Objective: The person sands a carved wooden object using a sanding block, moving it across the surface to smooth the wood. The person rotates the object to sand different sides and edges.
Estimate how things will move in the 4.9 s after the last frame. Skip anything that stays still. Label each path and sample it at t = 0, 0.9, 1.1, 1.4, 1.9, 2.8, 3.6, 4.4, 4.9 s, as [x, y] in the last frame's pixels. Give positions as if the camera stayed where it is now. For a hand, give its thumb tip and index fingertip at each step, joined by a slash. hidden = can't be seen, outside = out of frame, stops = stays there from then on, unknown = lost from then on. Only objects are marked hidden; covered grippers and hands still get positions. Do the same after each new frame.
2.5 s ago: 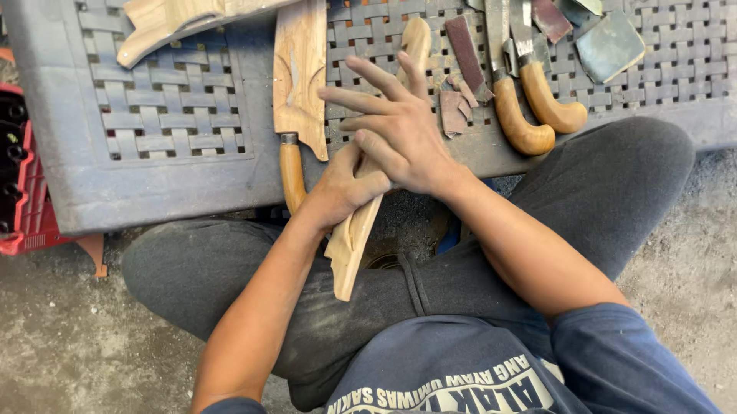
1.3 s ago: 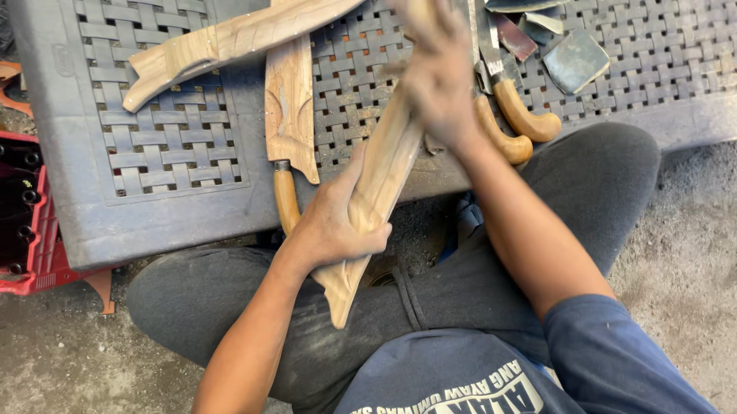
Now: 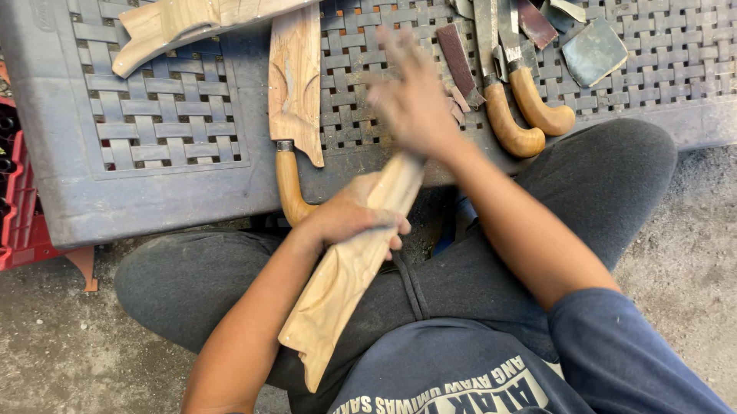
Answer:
carved wooden sheath: [371, 224] [367, 210] [377, 180] [349, 114] [431, 75] [427, 81] [394, 140] [397, 146] [393, 149]
folded reddish sandpaper piece: hidden hidden hidden hidden hidden hidden [402, 58] [350, 8] [425, 131]
left hand: [399, 221]/[402, 191] [389, 204]/[397, 169] [391, 184]/[400, 156] [328, 97]/[362, 100] [422, 174]/[395, 144] [408, 176]/[382, 150] [396, 176]/[397, 149] [405, 176]/[403, 169] [400, 171]/[409, 162]
right hand: [363, 97]/[357, 83] [373, 77]/[368, 52] [437, 19]/[409, 32] [379, 170]/[366, 158] [425, 105]/[414, 105] [426, 110]/[418, 105] [470, 85]/[456, 75] [347, 42]/[353, 27] [433, 136]/[427, 124]

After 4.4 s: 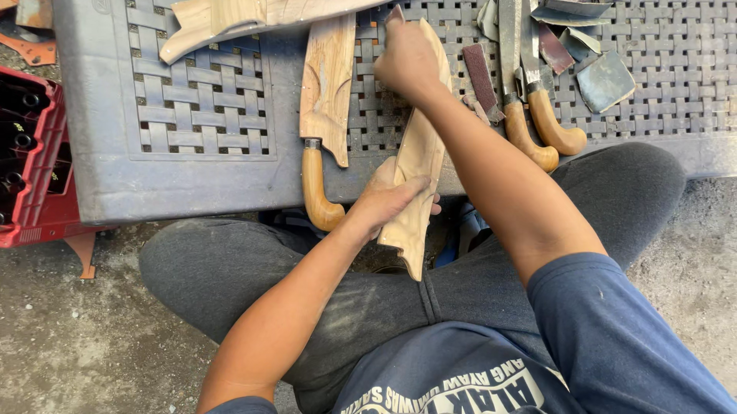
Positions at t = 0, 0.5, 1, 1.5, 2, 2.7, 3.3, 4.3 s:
carved wooden sheath: [423, 149] [420, 151] [416, 143] [414, 141] [405, 135] [407, 143] [399, 156] [411, 131]
folded reddish sandpaper piece: [395, 16] [458, 133] [442, 92] [486, 72] [449, 98] [449, 98] [449, 98] hidden
worn brown sandpaper piece: [476, 110] [476, 110] [476, 110] [476, 110] [476, 110] [478, 102] hidden [414, 91]
left hand: [428, 178]/[425, 172] [426, 172]/[431, 165] [418, 158]/[421, 164] [418, 154]/[420, 158] [408, 145]/[411, 151] [410, 155]/[411, 165] [400, 153]/[409, 170] [342, 137]/[398, 142]
right hand: [381, 49]/[387, 37] [457, 143]/[451, 132] [430, 94]/[439, 129] [477, 73]/[473, 98] [483, 70]/[496, 64] [470, 111]/[471, 100] [398, 114]/[391, 96] [415, 103]/[410, 101]

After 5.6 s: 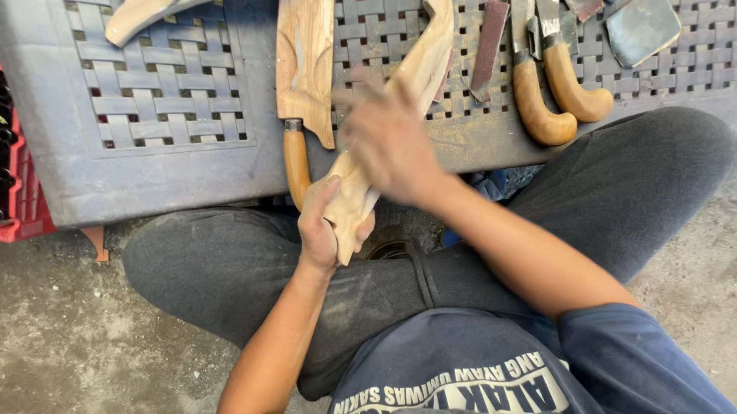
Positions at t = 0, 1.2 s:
right hand: [370, 111]/[366, 115] [403, 81]/[389, 58]

